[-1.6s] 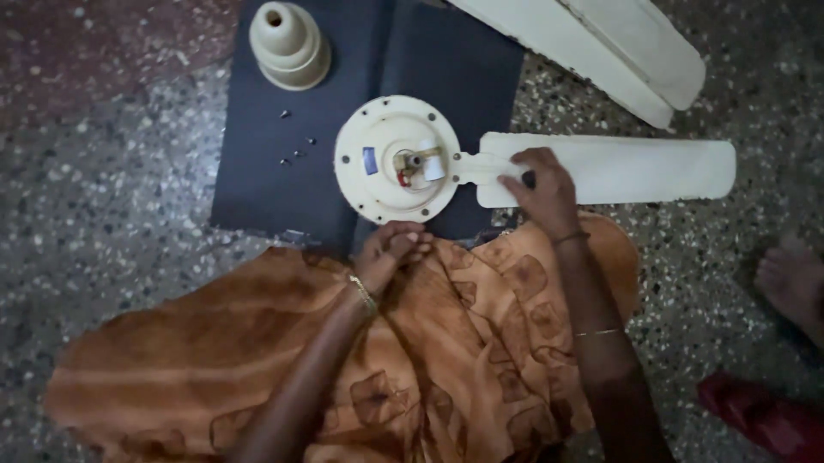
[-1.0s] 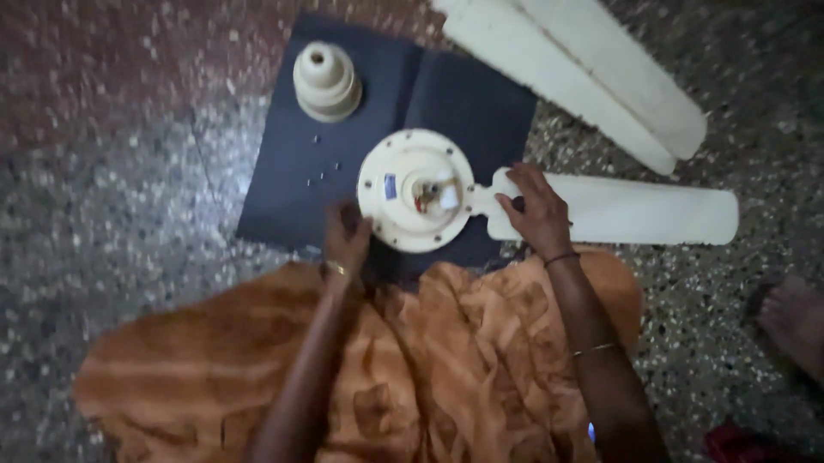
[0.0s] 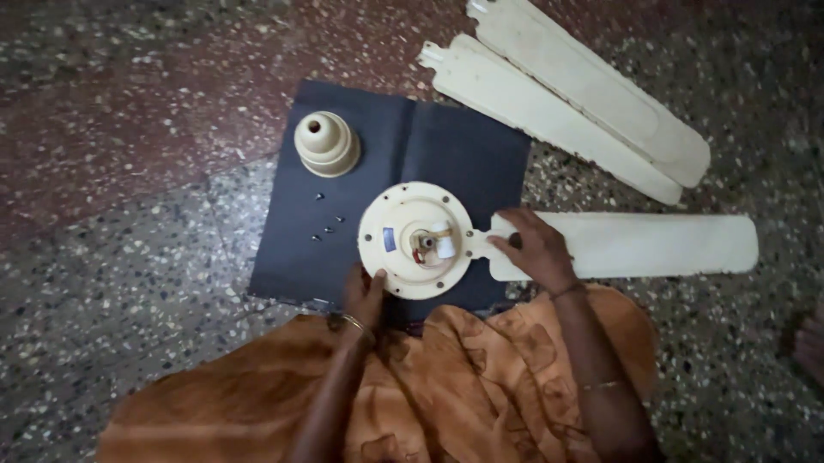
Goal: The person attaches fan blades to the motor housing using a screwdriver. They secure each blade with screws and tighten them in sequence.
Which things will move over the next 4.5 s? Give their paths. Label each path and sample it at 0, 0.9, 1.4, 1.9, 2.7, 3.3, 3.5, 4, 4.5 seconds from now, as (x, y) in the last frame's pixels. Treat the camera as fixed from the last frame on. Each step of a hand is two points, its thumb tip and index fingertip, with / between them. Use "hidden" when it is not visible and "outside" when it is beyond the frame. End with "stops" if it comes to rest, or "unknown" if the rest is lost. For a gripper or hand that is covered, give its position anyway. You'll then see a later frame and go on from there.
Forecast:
cream fan motor housing with one blade attached: (416, 240) (425, 253) (421, 257) (418, 252) (416, 237) (408, 220) (408, 221) (410, 222) (406, 229)
black-handled screwdriver: (516, 240) (500, 334) (500, 326) (499, 321) (520, 246) (452, 111) (443, 111) (475, 162) (465, 280)
left hand: (381, 272)/(376, 262) (370, 229)/(373, 224) (373, 240)/(376, 233) (367, 237)/(371, 230) (371, 260)/(374, 254) (408, 275)/(399, 261) (411, 271)/(398, 256) (417, 269)/(401, 252) (396, 264)/(385, 247)
right hand: (494, 239)/(506, 213) (517, 291)/(517, 292) (514, 283)/(515, 281) (512, 280)/(520, 276) (512, 207)/(517, 199) (426, 118)/(424, 107) (419, 121)/(416, 113) (451, 166)/(458, 152) (444, 273)/(444, 267)

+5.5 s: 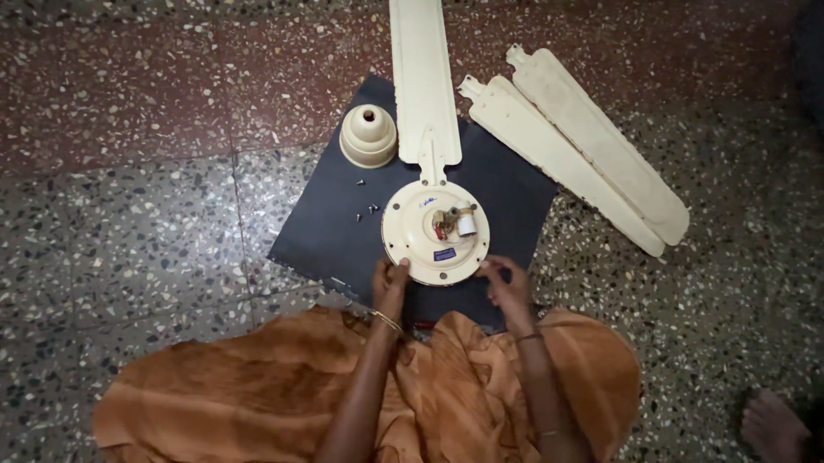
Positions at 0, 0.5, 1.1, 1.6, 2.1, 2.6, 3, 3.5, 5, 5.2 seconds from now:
cream fan blade: (561, 162) (561, 162) (582, 167) (654, 287) (668, 361) (647, 321) (613, 298) (597, 304) stops
black-handled screwdriver: (503, 275) (572, 207) (637, 254) (710, 308) (773, 364) (695, 298) (659, 281) (643, 296) hidden hidden
left hand: (404, 261)/(403, 262) (384, 261)/(402, 259) (378, 263)/(392, 263) (378, 262)/(391, 281) (525, 303)/(517, 290) (524, 287)/(520, 277) (517, 288)/(514, 274) (506, 296)/(505, 283) (359, 225)/(359, 211) (356, 226)/(356, 220)
right hand: (484, 264)/(484, 261) (579, 210)/(585, 200) (605, 211)/(605, 209) (706, 315)/(702, 297) (744, 369)/(735, 356) (668, 299)/(685, 301) (638, 278)/(653, 278) (624, 289)/(636, 288) (445, 344)/(445, 338) (443, 344)/(445, 338)

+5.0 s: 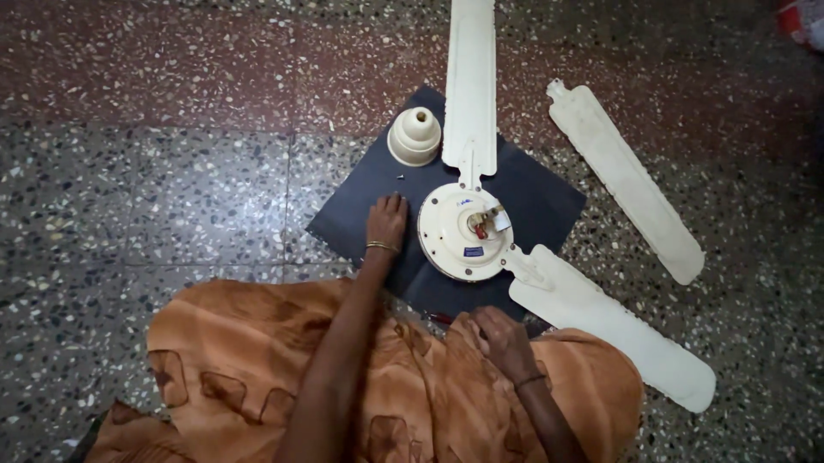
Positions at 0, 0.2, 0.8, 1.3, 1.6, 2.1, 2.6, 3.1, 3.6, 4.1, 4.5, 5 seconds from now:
cream fan blade: (609, 324) (609, 324) (609, 324) (609, 324) (609, 324) (609, 324) (609, 324) (609, 324) (617, 337) (611, 337) (608, 342) (608, 343)
small metal screw: hidden hidden hidden hidden (505, 301) (520, 308) (578, 290) (564, 264) stops
left hand: (401, 213)/(402, 200) (398, 213)/(398, 208) (392, 219)/(388, 217) (477, 277)/(478, 271) (497, 299)/(497, 286) (516, 305)/(515, 295) (513, 322)/(525, 328) (532, 313)/(521, 313) (538, 302)/(534, 312) (535, 301)/(534, 309) (531, 301)/(529, 310) (530, 302)/(520, 321)
right hand: (472, 323)/(473, 317) (471, 323)/(473, 318) (432, 304)/(439, 288) (492, 296)/(508, 269) (514, 311)/(515, 289) (537, 311)/(534, 302) (578, 294)/(578, 287) (569, 269)/(568, 262) (573, 260)/(573, 254) (571, 262)/(570, 255) stops

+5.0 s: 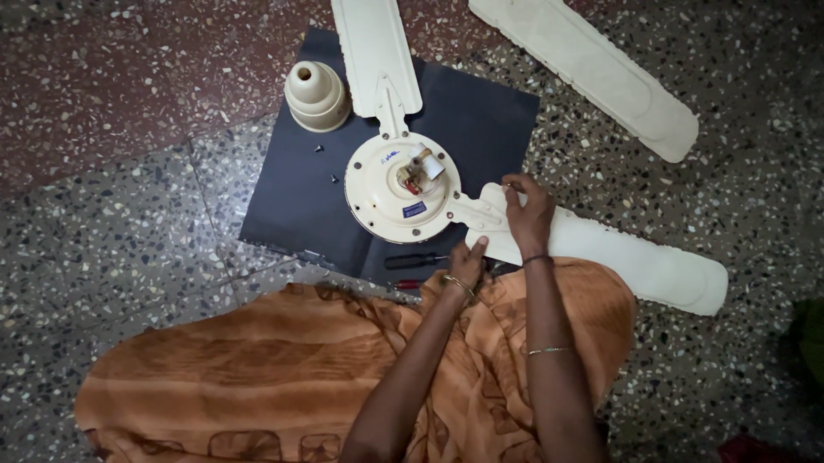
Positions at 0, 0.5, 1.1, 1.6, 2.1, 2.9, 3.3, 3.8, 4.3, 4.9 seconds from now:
small metal screw: (506, 185) (504, 188) (505, 187) (509, 184) (470, 203) (458, 210) stops
left hand: (484, 237)/(481, 258) (486, 238)/(483, 253) (483, 237)/(482, 252) (483, 237)/(484, 250) (479, 240)/(481, 248) (480, 245)/(486, 245) (483, 244)/(485, 240) (481, 243)/(481, 240) (483, 242)/(481, 236) (480, 236)/(479, 222)
right hand: (508, 189)/(507, 180) (507, 190)/(506, 182) (507, 189)/(505, 181) (510, 188)/(509, 178) (472, 207)/(472, 197) (462, 214)/(458, 205) (459, 216)/(455, 208) (455, 217)/(454, 211) (452, 217)/(457, 215) (459, 215)/(457, 207)

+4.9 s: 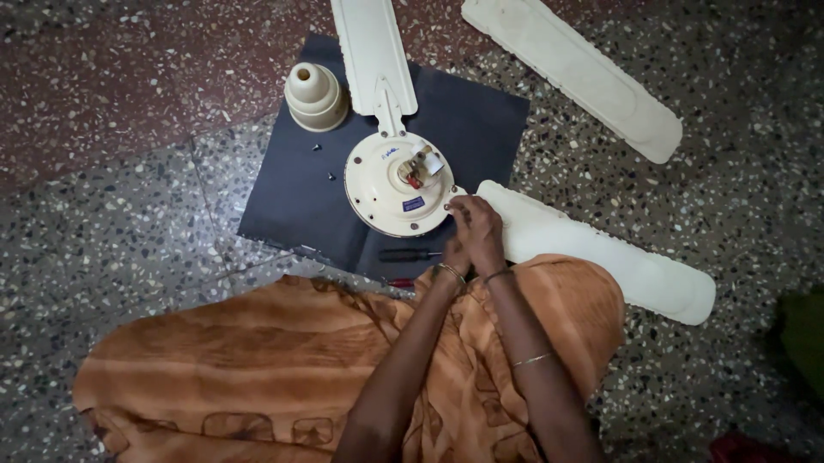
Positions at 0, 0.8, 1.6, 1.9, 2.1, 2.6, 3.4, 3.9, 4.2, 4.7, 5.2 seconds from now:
left hand: (477, 234)/(476, 221) (479, 236)/(479, 234) (478, 234)/(479, 239) (477, 234)/(468, 224) (479, 233)/(471, 224) (477, 233)/(479, 233) (477, 231)/(478, 230) (477, 232)/(479, 232) stops
right hand: (456, 211)/(453, 203) (452, 207)/(451, 200) (450, 207)/(456, 203) (452, 209)/(452, 201) (452, 208)/(453, 202) (454, 207)/(453, 200) (453, 205)/(452, 198) (456, 203)/(453, 195) (448, 204)/(451, 198) (487, 233)/(487, 228) (476, 263)/(476, 251)

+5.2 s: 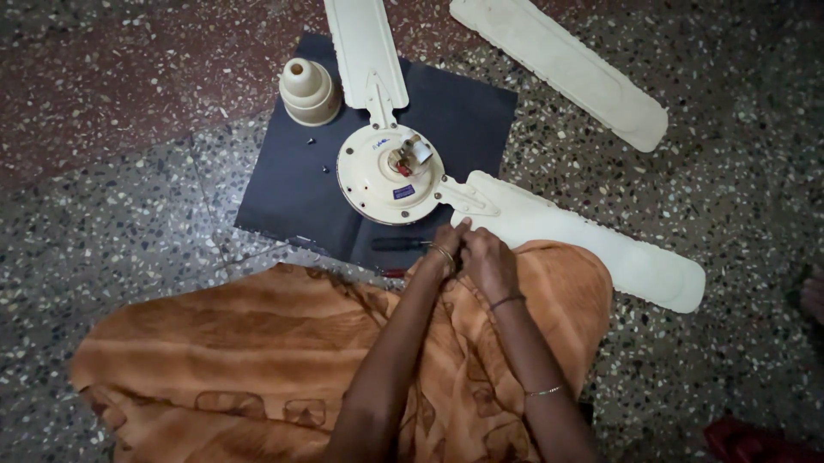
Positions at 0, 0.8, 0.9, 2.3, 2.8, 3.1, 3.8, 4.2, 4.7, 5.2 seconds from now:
small metal screw: hidden (491, 212) (492, 211) (470, 182) (471, 180) (455, 179) (441, 183) (432, 177) (437, 182) hidden
left hand: (467, 219)/(468, 233) (468, 218)/(478, 227) (468, 217)/(477, 225) (463, 215)/(465, 226) (455, 193)/(455, 190) (455, 191)/(456, 185) (455, 194)/(453, 185) (456, 194)/(452, 186) (453, 196)/(451, 186) (456, 194)/(456, 191)
right hand: (464, 249)/(464, 238) (496, 219)/(493, 212) (498, 216)/(494, 210) (470, 187)/(477, 181) (469, 186)/(477, 180) (460, 182)/(464, 173) (450, 185)/(446, 180) (444, 194)/(437, 180) (442, 183)/(444, 184) (486, 169)/(488, 149)

